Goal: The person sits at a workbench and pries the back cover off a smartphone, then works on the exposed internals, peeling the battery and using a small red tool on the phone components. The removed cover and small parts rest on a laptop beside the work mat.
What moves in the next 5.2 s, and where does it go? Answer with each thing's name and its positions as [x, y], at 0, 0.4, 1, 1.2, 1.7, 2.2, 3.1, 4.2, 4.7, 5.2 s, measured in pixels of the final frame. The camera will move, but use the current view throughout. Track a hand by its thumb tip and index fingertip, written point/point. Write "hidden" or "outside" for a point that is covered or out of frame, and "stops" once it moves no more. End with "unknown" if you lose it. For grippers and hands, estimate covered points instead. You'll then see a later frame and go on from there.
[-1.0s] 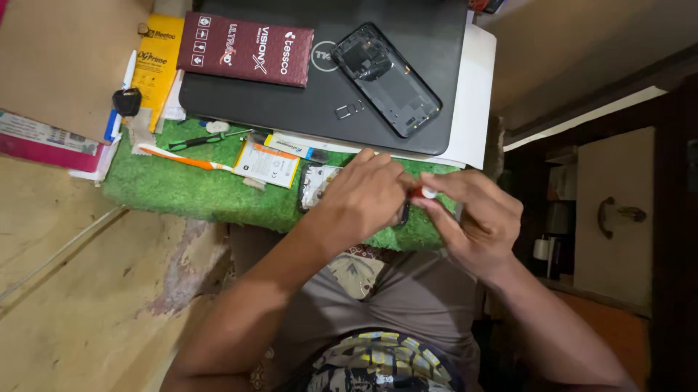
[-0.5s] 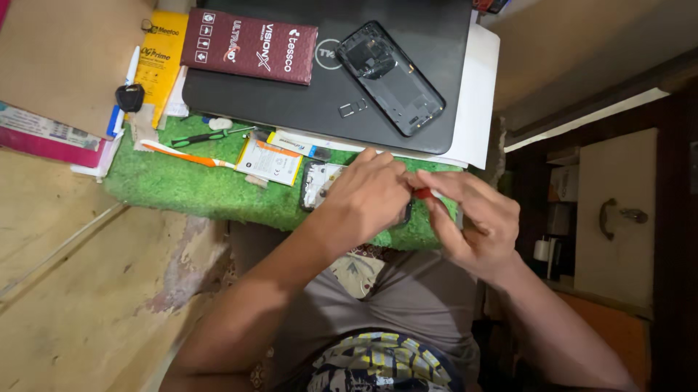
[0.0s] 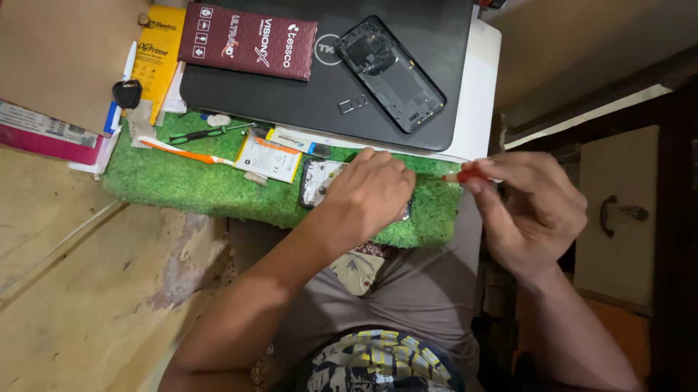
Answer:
small red screwdriver: [466, 174] [470, 172] [446, 184] [441, 181] [438, 181] [438, 180] [431, 186] [459, 180] [466, 178] [443, 160]
left hand: [402, 208]/[407, 179] [399, 207]/[397, 186] [398, 193]/[397, 182] [393, 206]/[397, 182] [393, 203]/[399, 176] [394, 203]/[399, 177] [398, 194]/[402, 176] [393, 177]/[391, 168] [385, 113]/[388, 101] [402, 213]/[393, 171]
right hand: [473, 179]/[484, 170] [481, 173]/[494, 161] [453, 185]/[460, 168] [448, 184]/[455, 166] [443, 181]/[451, 161] [443, 181]/[450, 163] [436, 198]/[435, 168] [465, 180]/[471, 158] [472, 178]/[480, 154] [448, 157]/[454, 131]

